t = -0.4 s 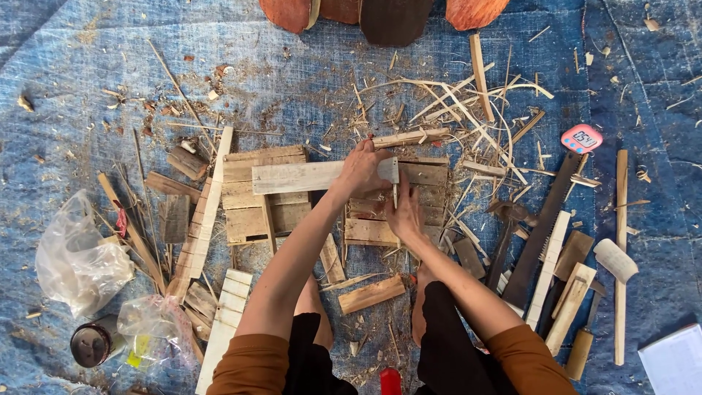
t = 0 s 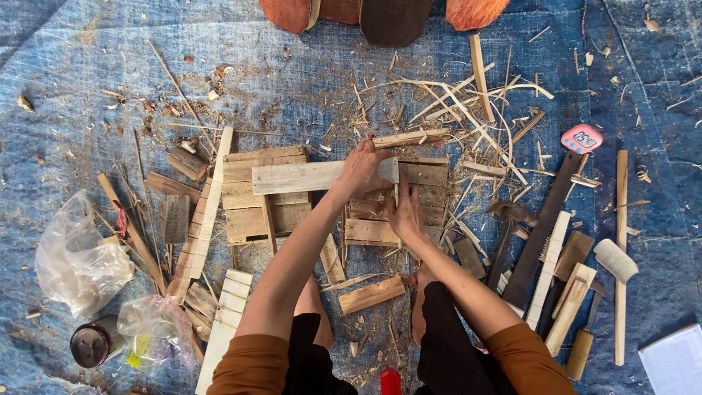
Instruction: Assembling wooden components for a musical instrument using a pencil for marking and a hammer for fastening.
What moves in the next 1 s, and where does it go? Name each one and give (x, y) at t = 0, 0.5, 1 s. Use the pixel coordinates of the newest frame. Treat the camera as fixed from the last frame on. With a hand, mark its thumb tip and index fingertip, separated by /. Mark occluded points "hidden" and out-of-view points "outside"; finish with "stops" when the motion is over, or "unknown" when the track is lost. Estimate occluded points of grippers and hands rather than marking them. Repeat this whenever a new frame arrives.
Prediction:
left hand: (392, 185)/(392, 155) (391, 186)/(392, 155) (341, 181)/(338, 160)

